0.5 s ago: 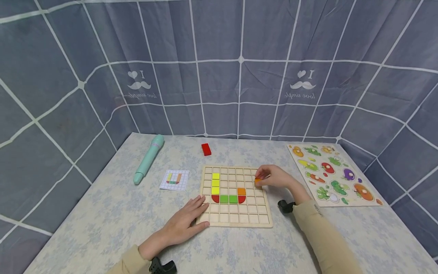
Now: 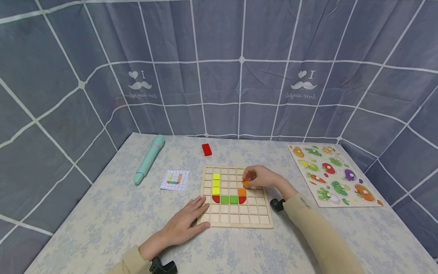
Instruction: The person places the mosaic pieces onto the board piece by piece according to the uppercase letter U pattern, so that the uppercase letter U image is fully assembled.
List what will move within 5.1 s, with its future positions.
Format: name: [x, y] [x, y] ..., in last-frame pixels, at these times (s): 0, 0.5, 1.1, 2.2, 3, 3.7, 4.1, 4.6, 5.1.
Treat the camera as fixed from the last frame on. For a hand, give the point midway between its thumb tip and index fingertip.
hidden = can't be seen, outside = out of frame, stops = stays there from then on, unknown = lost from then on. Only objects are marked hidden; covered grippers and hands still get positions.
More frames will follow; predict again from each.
orange square mosaic tile: hidden [278, 177] [278, 177] [278, 177] [277, 178] [255, 173] [245, 173] [240, 174] [241, 176]
right hand: [242, 184] [237, 185] [238, 183] [269, 171] [273, 175] [251, 171] [239, 172] [234, 173] [235, 175]

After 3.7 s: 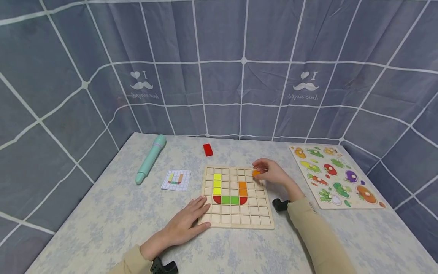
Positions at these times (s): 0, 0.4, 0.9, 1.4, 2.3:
orange square mosaic tile: [256, 174] [246, 174] [241, 174] [242, 177] [242, 178]
right hand: [252, 171] [240, 173] [236, 174] stops

